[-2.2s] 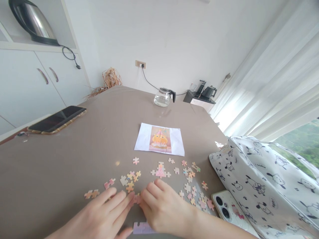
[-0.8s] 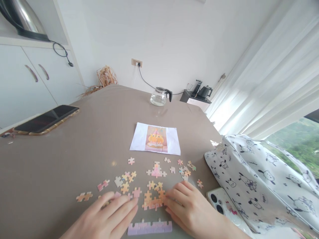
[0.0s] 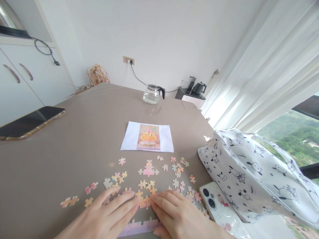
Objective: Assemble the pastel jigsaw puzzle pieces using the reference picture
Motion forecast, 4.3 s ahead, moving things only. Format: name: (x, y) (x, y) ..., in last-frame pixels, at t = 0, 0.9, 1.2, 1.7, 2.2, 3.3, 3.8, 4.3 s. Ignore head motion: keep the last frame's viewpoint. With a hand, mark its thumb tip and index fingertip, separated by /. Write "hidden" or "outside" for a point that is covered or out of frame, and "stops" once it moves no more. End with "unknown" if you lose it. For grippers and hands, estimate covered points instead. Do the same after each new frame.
left hand: (128, 235)/(141, 210) (128, 233)/(140, 208) (127, 234)/(139, 208) outside/(140, 206) outside/(140, 208) outside/(141, 209) outside/(141, 210) outside/(141, 210)
right hand: (150, 230)/(149, 204) outside/(147, 210) outside/(145, 210) outside/(144, 213) (157, 205)/(150, 198) (152, 214)/(151, 209) (152, 211)/(152, 210) (157, 210)/(151, 210)

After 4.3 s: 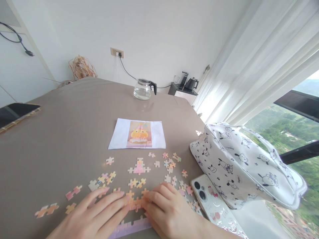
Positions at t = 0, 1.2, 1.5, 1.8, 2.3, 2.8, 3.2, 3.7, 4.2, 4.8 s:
left hand: outside/(132, 210) outside/(130, 210) outside/(131, 210) outside/(130, 210) (119, 233)/(132, 210) (122, 235)/(132, 210) outside/(134, 211) outside/(135, 210) (101, 225)/(114, 177) outside/(109, 189)
right hand: (148, 209)/(143, 209) (146, 211)/(141, 206) (145, 211)/(142, 208) (145, 212)/(141, 209) (147, 209)/(138, 208) (148, 209)/(138, 207) (146, 210)/(137, 208) (143, 215)/(137, 208) (149, 207)/(142, 201) (132, 208)/(129, 189)

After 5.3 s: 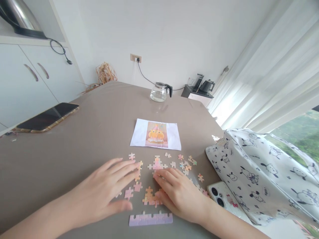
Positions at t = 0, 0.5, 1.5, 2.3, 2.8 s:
yellow-orange puzzle piece: hidden (135, 177) (161, 182) (170, 177) (169, 176)
left hand: (130, 204)/(142, 174) (134, 174)/(137, 176) (157, 183)/(156, 193) (143, 196)/(148, 197) (144, 193)/(146, 202)
right hand: (158, 191)/(154, 180) (166, 187)/(160, 179) (165, 186)/(160, 188) (175, 174)/(177, 183) (168, 199)/(168, 201)

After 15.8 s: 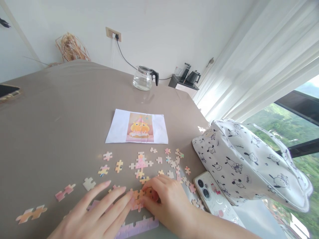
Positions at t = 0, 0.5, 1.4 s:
right hand: (146, 197)/(144, 195) (150, 206)/(144, 198) (148, 202)/(145, 200)

